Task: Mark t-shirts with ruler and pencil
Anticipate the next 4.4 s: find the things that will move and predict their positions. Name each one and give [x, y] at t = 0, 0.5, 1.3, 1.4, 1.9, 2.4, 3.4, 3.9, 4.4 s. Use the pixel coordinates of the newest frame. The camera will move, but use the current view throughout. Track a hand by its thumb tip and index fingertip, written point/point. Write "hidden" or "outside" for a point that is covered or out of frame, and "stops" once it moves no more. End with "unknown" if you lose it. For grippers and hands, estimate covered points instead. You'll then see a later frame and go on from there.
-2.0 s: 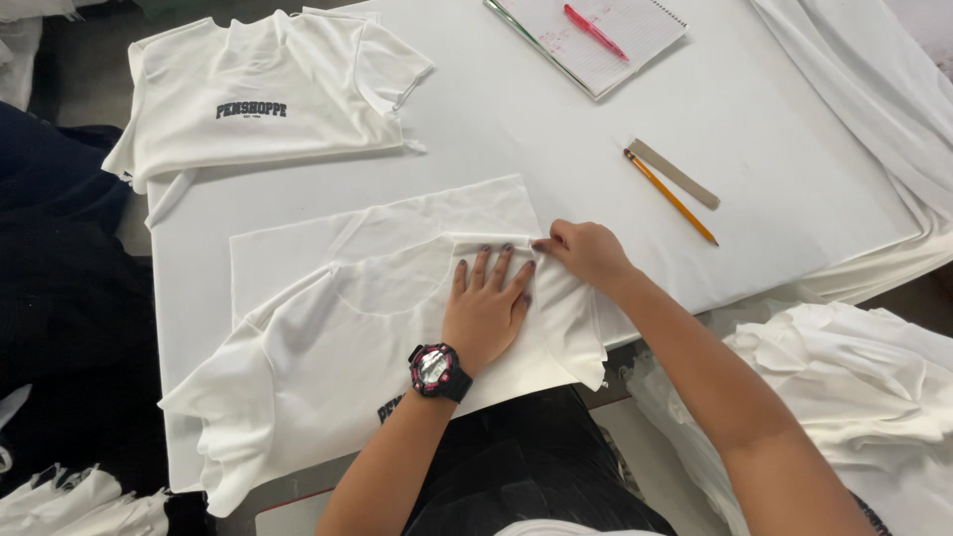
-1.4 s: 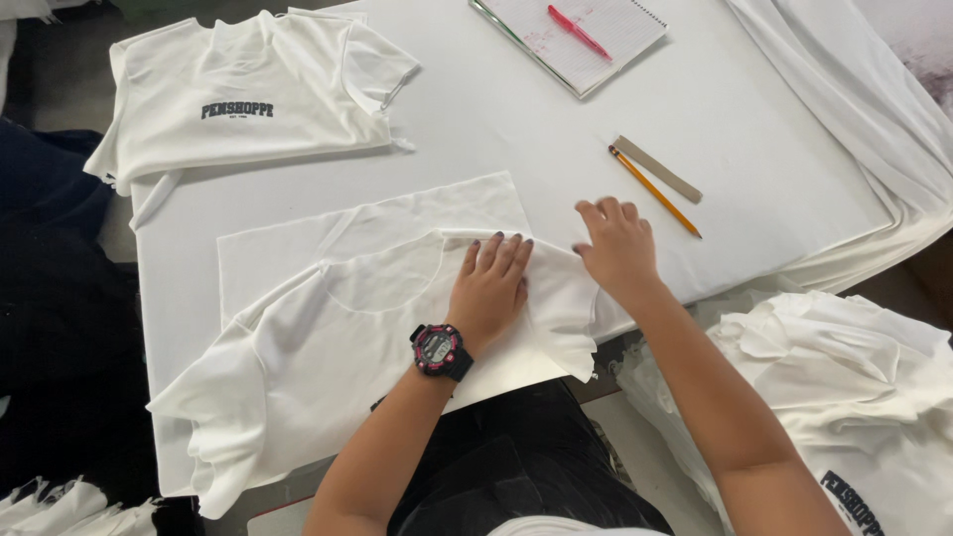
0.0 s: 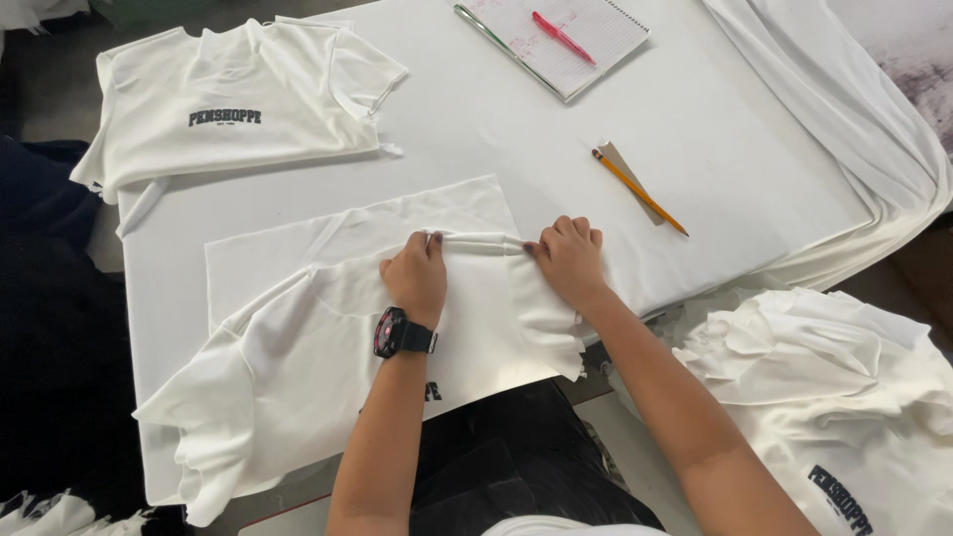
yellow pencil: [642, 194] [642, 194] [629, 194] [629, 197] [568, 241] [569, 250] [581, 248] [574, 255] [574, 254]
small metal ruler: [633, 183] [633, 183] [627, 189] [624, 193] [541, 260] stops
left hand: [441, 238]/[433, 254] [463, 256]/[446, 239] [590, 335]/[579, 286] [611, 349]/[600, 298] [556, 308]/[541, 269] stops
right hand: [528, 252]/[547, 258] [525, 250]/[546, 255] [626, 209]/[637, 197] [627, 213]/[636, 201] [565, 276]/[570, 268] [570, 295]/[575, 271] [588, 282]/[586, 273] [579, 284]/[582, 277] [579, 282]/[584, 274]

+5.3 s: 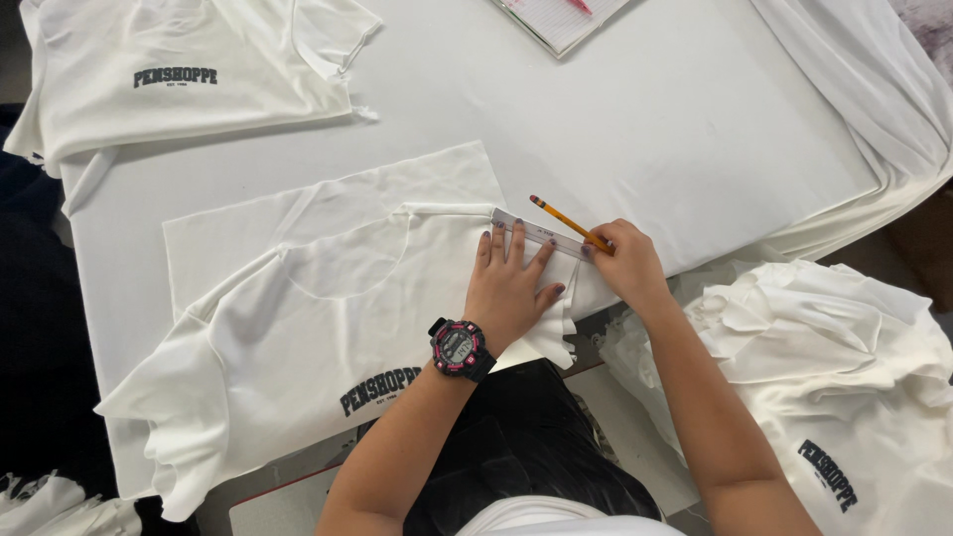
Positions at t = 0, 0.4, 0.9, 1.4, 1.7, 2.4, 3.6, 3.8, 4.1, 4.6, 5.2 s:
white printed t-shirt: [357, 329] [357, 329] [357, 329] [357, 329] [357, 329] [357, 329] [357, 329] [357, 329] [357, 329] [357, 329] [377, 327]
yellow pencil: [578, 229] [578, 230] [578, 232] [652, 186] [600, 201] [563, 203] [655, 223] [657, 222] [636, 248] [587, 280] [543, 277]
small metal ruler: [542, 237] [542, 236] [543, 236] [546, 236] [542, 236] [540, 237] [542, 239] [542, 239] [542, 236] [537, 237] [516, 234]
left hand: [568, 291]/[552, 251] [570, 291]/[555, 250] [573, 293]/[558, 252] [571, 293]/[557, 253] [570, 296]/[556, 254] [570, 291]/[552, 255] [570, 295]/[557, 253] [569, 294]/[555, 253] [568, 294]/[556, 252] [564, 291]/[563, 245] [190, 326]/[184, 327]
right hand: [590, 256]/[591, 247] [587, 257]/[592, 249] [590, 259]/[593, 250] [619, 208]/[607, 224] [550, 211]/[546, 218] [518, 222]/[523, 223] [596, 248]/[606, 248] [596, 247]/[606, 247] [590, 266]/[593, 264] [566, 257]/[559, 245] [531, 260]/[528, 254]

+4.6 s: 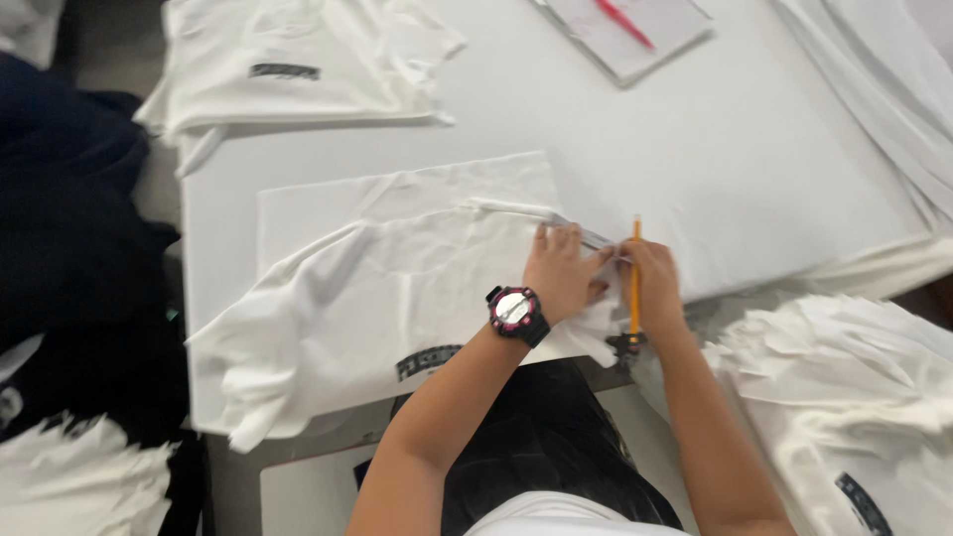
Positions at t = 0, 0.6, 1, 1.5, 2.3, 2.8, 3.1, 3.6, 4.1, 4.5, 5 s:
yellow pencil: [636, 283] [594, 276] [554, 279] [555, 277] [555, 277] [556, 277] [555, 278] [340, 310] [293, 311] [291, 287] [340, 253]
small metal ruler: [593, 238] [573, 233] [521, 227] [521, 225] [520, 226] [521, 226] [518, 226] [272, 313] [228, 325] [215, 298] [268, 249]
left hand: [613, 291]/[616, 249] [278, 276]/[272, 277] [276, 273]/[261, 279] [273, 276]/[249, 292] [237, 292]/[219, 286] [330, 234]/[315, 193] [273, 327]/[265, 283] [268, 374]/[262, 349] [287, 353]/[251, 328] [292, 361]/[252, 339] [308, 339]/[271, 300]
right hand: [618, 260]/[613, 247] [584, 260]/[583, 252] [547, 268]/[543, 262] [550, 268]/[544, 262] [550, 268]/[544, 261] [550, 267]/[544, 261] [547, 268]/[541, 261] [327, 308]/[315, 307] [270, 312]/[265, 327] [267, 286]/[256, 300] [320, 248]/[309, 254]

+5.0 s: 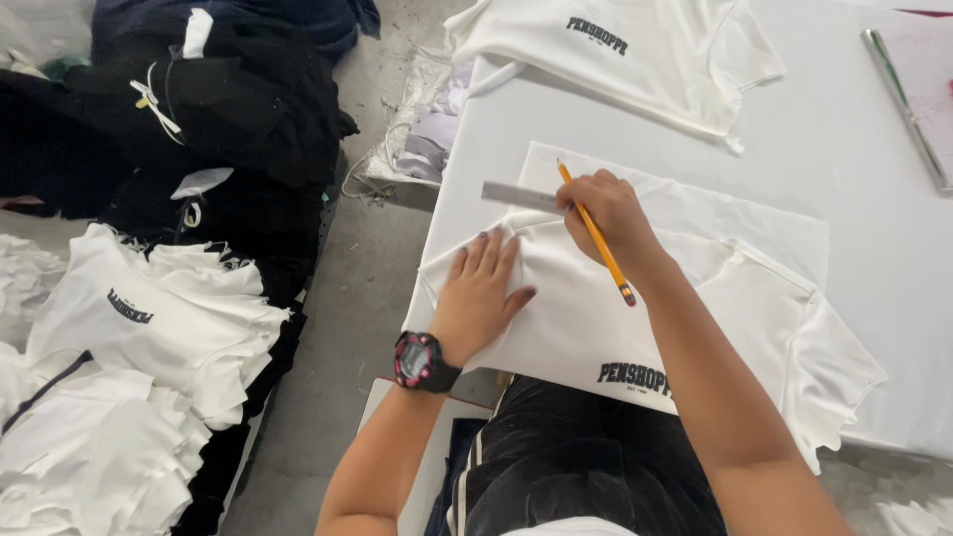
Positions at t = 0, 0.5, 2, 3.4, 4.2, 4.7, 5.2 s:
yellow pencil: [596, 232] [509, 265] [579, 281] [592, 213] [600, 211] [590, 206] [540, 208]
small metal ruler: [530, 198] [462, 256] stops
left hand: [538, 300]/[516, 247] [510, 307]/[488, 270] [538, 289]/[497, 256] [539, 294]/[498, 255] [538, 294]/[498, 256] stops
right hand: [576, 218]/[567, 220] [491, 256]/[483, 258] [562, 253]/[550, 237] [540, 236]/[544, 232] [541, 233]/[546, 228] [541, 234]/[546, 232] [481, 249]/[476, 240]

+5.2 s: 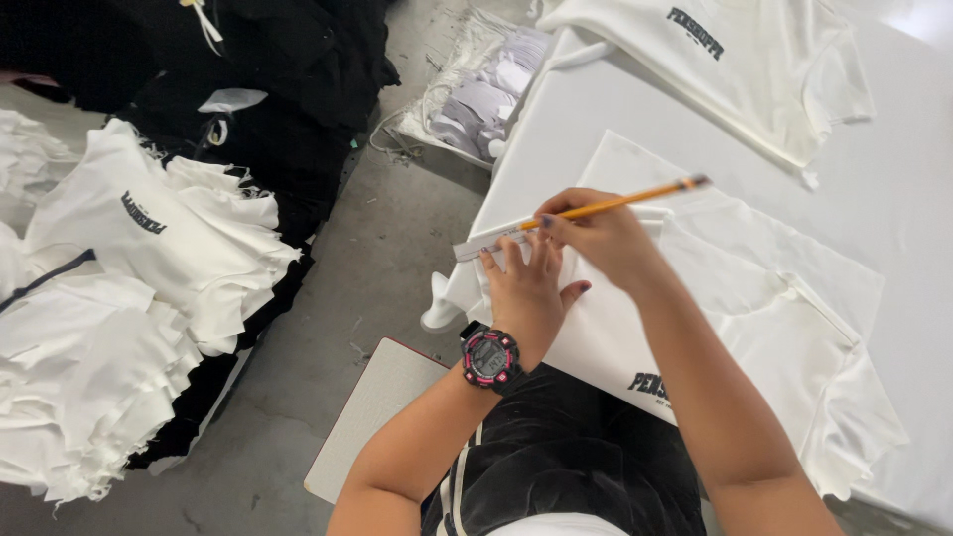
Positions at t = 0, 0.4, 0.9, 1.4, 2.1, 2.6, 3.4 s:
yellow pencil: [614, 203] [528, 202] [505, 201] [750, 209] [839, 329] outside outside
small metal ruler: [506, 234] [500, 233] [500, 236] [512, 229] [485, 178] [883, 319] outside
left hand: [588, 291]/[551, 250] [577, 285]/[542, 253] [567, 282]/[541, 254] [579, 280]/[553, 238] [496, 199]/[487, 207] [716, 333]/[727, 300] [571, 194]/[557, 193]
right hand: [544, 232]/[539, 222] [498, 246]/[503, 241] [487, 250]/[490, 244] [679, 220]/[679, 222] [823, 364]/[816, 353] [917, 384]/[935, 371] [880, 363]/[886, 345]

